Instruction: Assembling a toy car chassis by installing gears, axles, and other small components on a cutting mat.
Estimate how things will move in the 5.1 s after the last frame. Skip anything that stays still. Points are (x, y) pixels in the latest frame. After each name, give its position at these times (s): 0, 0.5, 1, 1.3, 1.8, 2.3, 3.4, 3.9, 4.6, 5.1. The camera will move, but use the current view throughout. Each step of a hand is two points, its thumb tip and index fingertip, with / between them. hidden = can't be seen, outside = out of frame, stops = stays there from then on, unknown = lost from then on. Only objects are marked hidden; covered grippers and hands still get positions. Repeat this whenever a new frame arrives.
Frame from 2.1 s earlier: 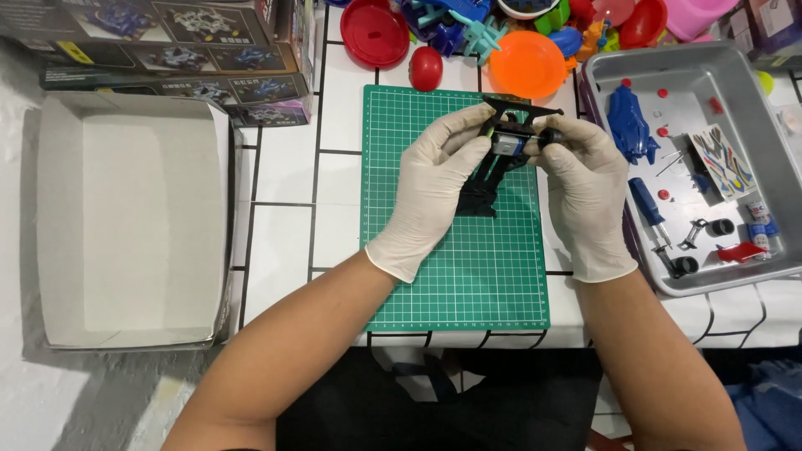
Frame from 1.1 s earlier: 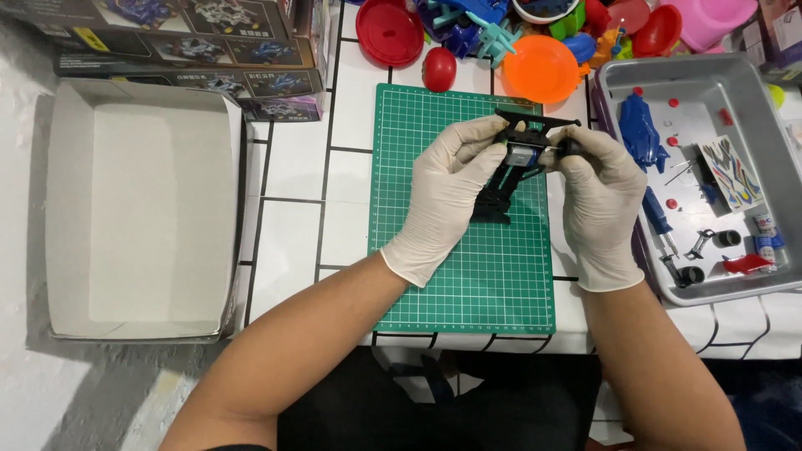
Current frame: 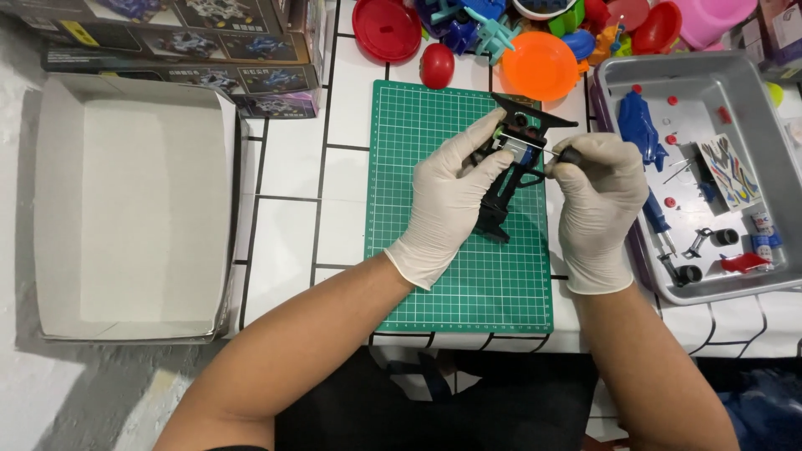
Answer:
black toy car chassis: (511, 169) (509, 170) (517, 158) (507, 161) (501, 166) (502, 166) (493, 170) (495, 173) (492, 180) (491, 183)
black wheel with metal axle: (568, 157) (564, 162) (562, 140) (553, 142) (548, 140) (545, 139) (547, 139) (550, 142) (533, 146) (539, 153)
left hand: (514, 154)/(500, 112) (511, 158)/(497, 114) (513, 145)/(510, 110) (495, 139)/(493, 109) (460, 160)/(472, 149) (460, 186)/(460, 183) (493, 132)/(487, 122) (505, 136)/(499, 108) (510, 145)/(502, 121) (518, 154)/(512, 128)
right hand: (556, 161)/(577, 145) (551, 169)/(565, 158) (570, 138)/(573, 127) (553, 138)/(561, 131) (548, 134)/(555, 128) (545, 136)/(551, 126) (541, 141)/(551, 123) (541, 143)/(553, 124) (538, 144)/(533, 135) (554, 137)/(532, 151)

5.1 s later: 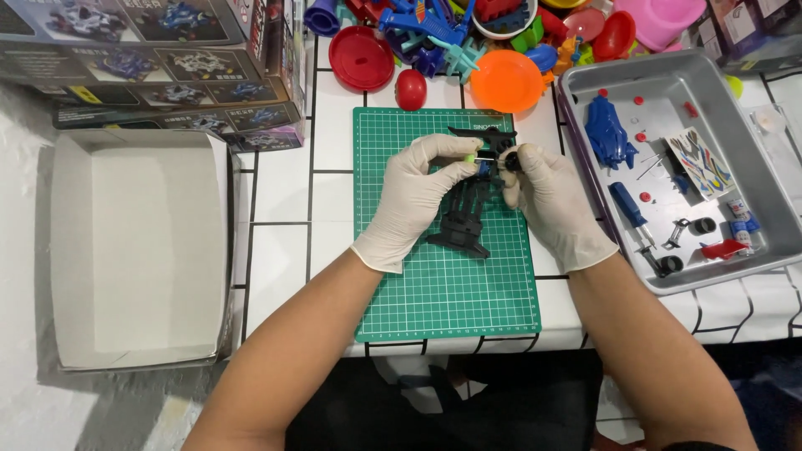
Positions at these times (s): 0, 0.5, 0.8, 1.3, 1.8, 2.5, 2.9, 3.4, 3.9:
black toy car chassis: (470, 193) (470, 189) (470, 194) (476, 195) (471, 194) (470, 193) (477, 172) stops
small lime green gear: (470, 159) (469, 153) (467, 155) (476, 160) (471, 155) (469, 153) (486, 140) (475, 140) (474, 144)
black wheel with metal axle: (511, 162) (506, 152) (509, 157) (504, 161) (507, 159) (510, 158) (518, 149) stops
left hand: (485, 165)/(477, 142) (483, 159)/(477, 135) (481, 162)/(474, 140) (493, 171)/(485, 144) (482, 161)/(484, 137) (476, 158)/(480, 135) (461, 140)/(456, 119) (478, 154)/(474, 123) (479, 150)/(474, 127)
right hand: (522, 145)/(505, 160) (506, 156)/(496, 136) (509, 158)/(497, 149) (512, 156)/(493, 155) (511, 154)/(498, 149) (516, 152)/(499, 152) (528, 142)/(511, 138) (524, 140)/(512, 136) (514, 149)/(511, 142)

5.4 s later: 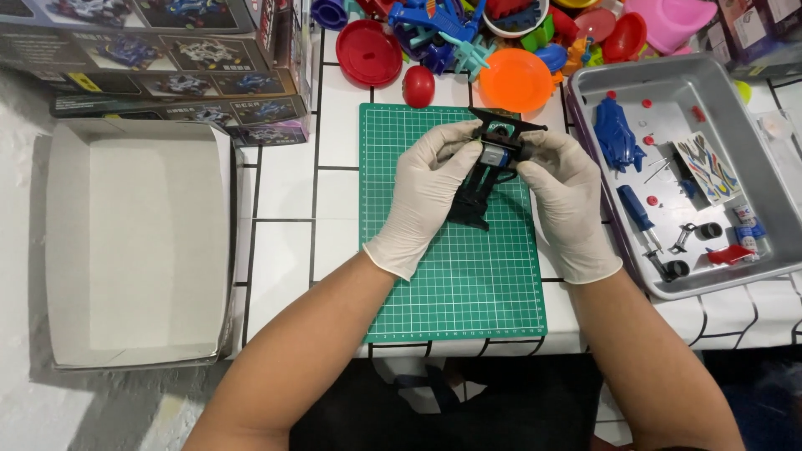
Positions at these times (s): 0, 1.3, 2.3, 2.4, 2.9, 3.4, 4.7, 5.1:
black toy car chassis: (485, 170) (497, 173) (433, 128) (429, 125) (425, 116) stops
small lime green gear: (480, 142) hidden (447, 166) (445, 163) (444, 149) stops
black wheel with metal axle: (526, 150) hidden (516, 164) (507, 159) (465, 148) (466, 147) (464, 152) (463, 154)
left hand: (486, 143)/(482, 122) (447, 125)/(490, 163) (443, 120)/(445, 101) (441, 122)/(442, 100) (441, 121)/(434, 91) (443, 121)/(436, 91) (449, 129)/(447, 93) (451, 129)/(448, 94)
right hand: (512, 162)/(529, 133) (543, 138)/(535, 100) (501, 176)/(504, 154) (500, 173)/(498, 145) (466, 158)/(466, 130) (469, 151)/(461, 130) (468, 156)/(463, 139) (466, 159)/(463, 141)

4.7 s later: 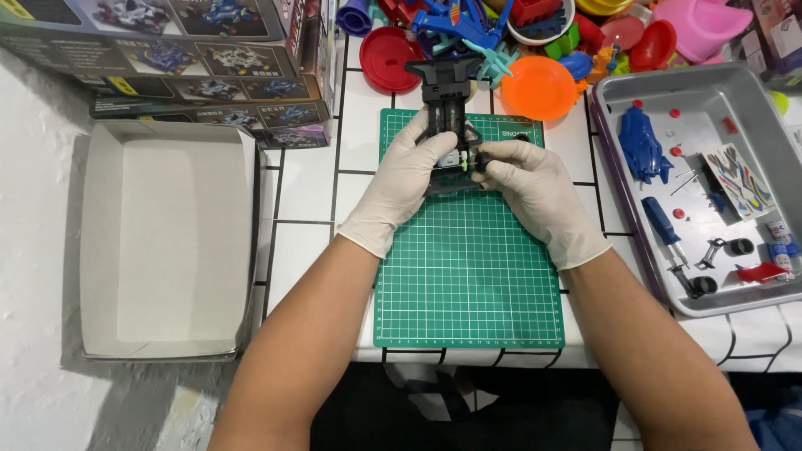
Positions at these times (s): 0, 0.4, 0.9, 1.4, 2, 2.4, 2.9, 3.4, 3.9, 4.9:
left hand: (468, 138)/(468, 102) (470, 138)/(469, 103) (471, 137)/(471, 104) (468, 137)/(472, 104) (477, 132)/(478, 102) (470, 125)/(468, 123) (472, 126)/(467, 125) (477, 126)/(472, 126) stops
right hand: (486, 165)/(482, 147) (484, 168)/(482, 149) (482, 167)/(480, 150) (479, 167)/(477, 152) (480, 164)/(479, 144) (478, 177)/(475, 148) (497, 157)/(483, 155) (501, 179)/(477, 159) (503, 181)/(479, 152) (492, 169)/(484, 164)

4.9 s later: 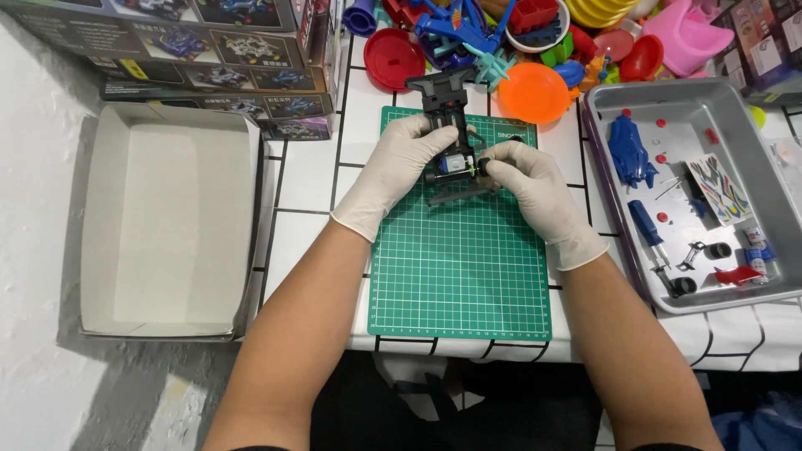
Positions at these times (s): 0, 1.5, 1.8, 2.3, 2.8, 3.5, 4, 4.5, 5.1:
black toy car chassis: (450, 135) (448, 133) (446, 133) (446, 132) (447, 131) (450, 170) (460, 182) stops
small lime green gear: (471, 165) (467, 165) (467, 164) (467, 163) (469, 162) (465, 196) (472, 203) stops
black wheel with metal axle: (484, 165) (482, 165) (481, 163) (481, 163) (483, 163) (477, 198) (485, 208) stops
left hand: (476, 128)/(472, 127) (477, 125)/(473, 124) (477, 124)/(473, 123) (479, 124)/(474, 125) (476, 124)/(471, 125) (461, 167)/(438, 155) (450, 155)/(438, 136) (446, 144)/(453, 117) (459, 138)/(443, 94)
right hand: (487, 167)/(481, 162) (504, 180)/(480, 174) (508, 179)/(479, 161) (513, 174)/(483, 155) (589, 141)/(571, 114) (541, 146)/(528, 136) (545, 149)/(532, 140) (561, 143)/(549, 138) (678, 196)/(673, 189)

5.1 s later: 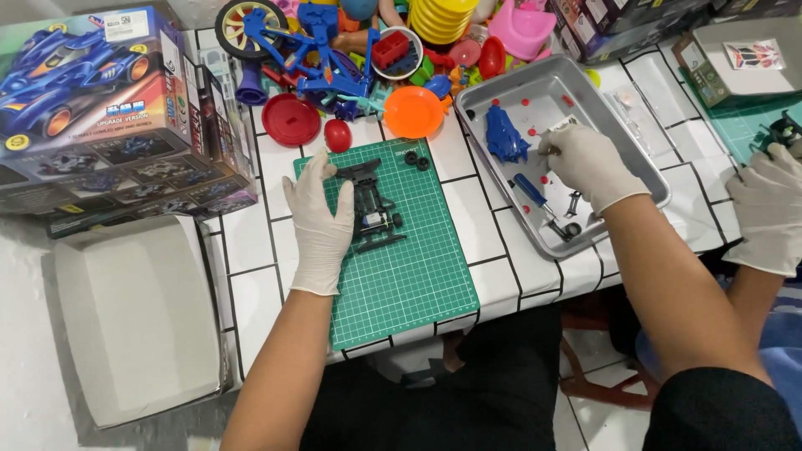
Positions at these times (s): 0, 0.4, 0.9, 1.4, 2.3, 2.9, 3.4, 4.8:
black toy wheel: (411, 157) (411, 157) (411, 157) (411, 157) (411, 157) (411, 157) hidden (372, 158)
thin metal axle rod: hidden hidden hidden (535, 133) (407, 141) hidden hidden (384, 154)
left hand: (349, 178)/(324, 149) (343, 180)/(319, 152) (343, 181)/(322, 154) (340, 183)/(325, 156) (342, 179)/(337, 168) (355, 167)/(350, 160) (342, 150)/(342, 135) (374, 168)/(372, 146)
right hand: (553, 158)/(549, 153) (548, 163)/(546, 159) (544, 163)/(547, 157) (550, 122)/(548, 122) (420, 145)/(414, 137) (417, 156)/(416, 150) (409, 166)/(410, 160) (389, 164)/(385, 155)

